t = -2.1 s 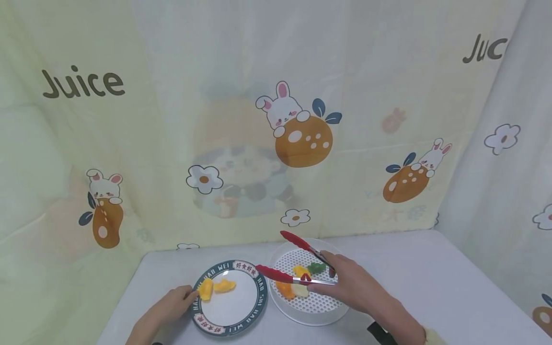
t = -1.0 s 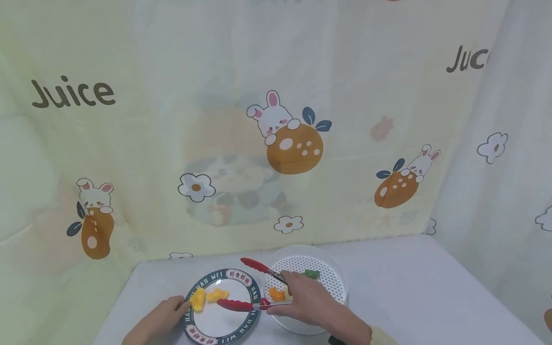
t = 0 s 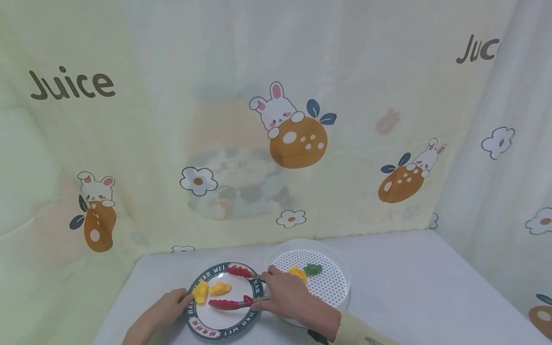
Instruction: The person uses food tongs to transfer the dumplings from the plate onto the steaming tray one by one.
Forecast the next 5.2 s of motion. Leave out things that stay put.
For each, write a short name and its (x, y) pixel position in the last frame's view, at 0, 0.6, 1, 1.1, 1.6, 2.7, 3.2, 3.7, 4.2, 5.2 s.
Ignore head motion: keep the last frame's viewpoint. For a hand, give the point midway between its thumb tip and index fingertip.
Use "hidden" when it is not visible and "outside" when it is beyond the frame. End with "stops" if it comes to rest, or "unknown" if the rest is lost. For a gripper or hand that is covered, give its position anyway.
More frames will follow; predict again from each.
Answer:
red-tipped metal tongs: (248, 290) (248, 289) (248, 289) (248, 289) (249, 286) (272, 277) (285, 277) (299, 279) (319, 280) (348, 289)
yellow dumpling: (220, 287) (220, 287) (219, 285) (219, 286) (220, 282) (239, 268) (251, 267) (267, 266) (286, 267) (316, 283)
right hand: (266, 290) (267, 293) (267, 292) (267, 292) (267, 289) (289, 283) (303, 283) (317, 285) (337, 288) (365, 294)

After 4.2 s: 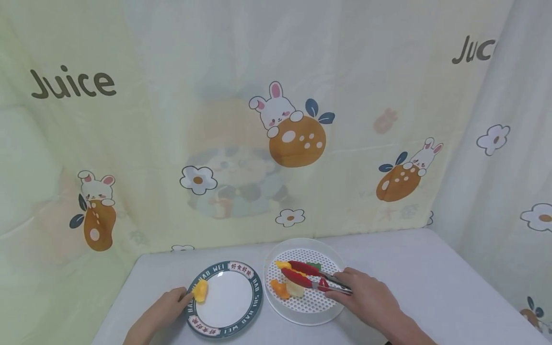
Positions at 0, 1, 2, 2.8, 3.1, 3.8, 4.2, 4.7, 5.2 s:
red-tipped metal tongs: (318, 278) (347, 287) (344, 281) (315, 268) (307, 268) (281, 274) (260, 280) (244, 292) (236, 292)
yellow dumpling: (285, 265) (315, 281) stops
right hand: (335, 286) (363, 291) (360, 286) (333, 273) (323, 274) (297, 277) (279, 280) (262, 289) (254, 289)

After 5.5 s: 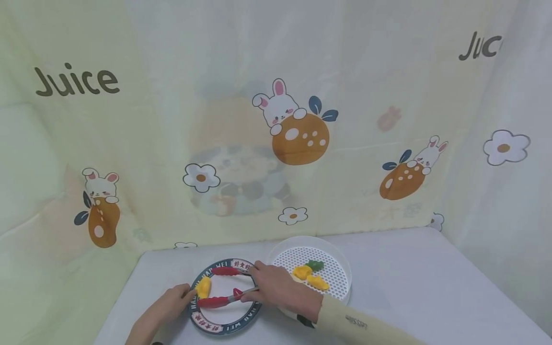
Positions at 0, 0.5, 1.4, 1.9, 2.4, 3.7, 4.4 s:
red-tipped metal tongs: (236, 286) (235, 285) (245, 283) (252, 278) (270, 274) (308, 268) hidden
yellow dumpling: (204, 287) (204, 286) (213, 283) (216, 275) (233, 267) (282, 263) hidden
right hand: (255, 284) (253, 284) (261, 283) (270, 279) (288, 276) (325, 270) unknown

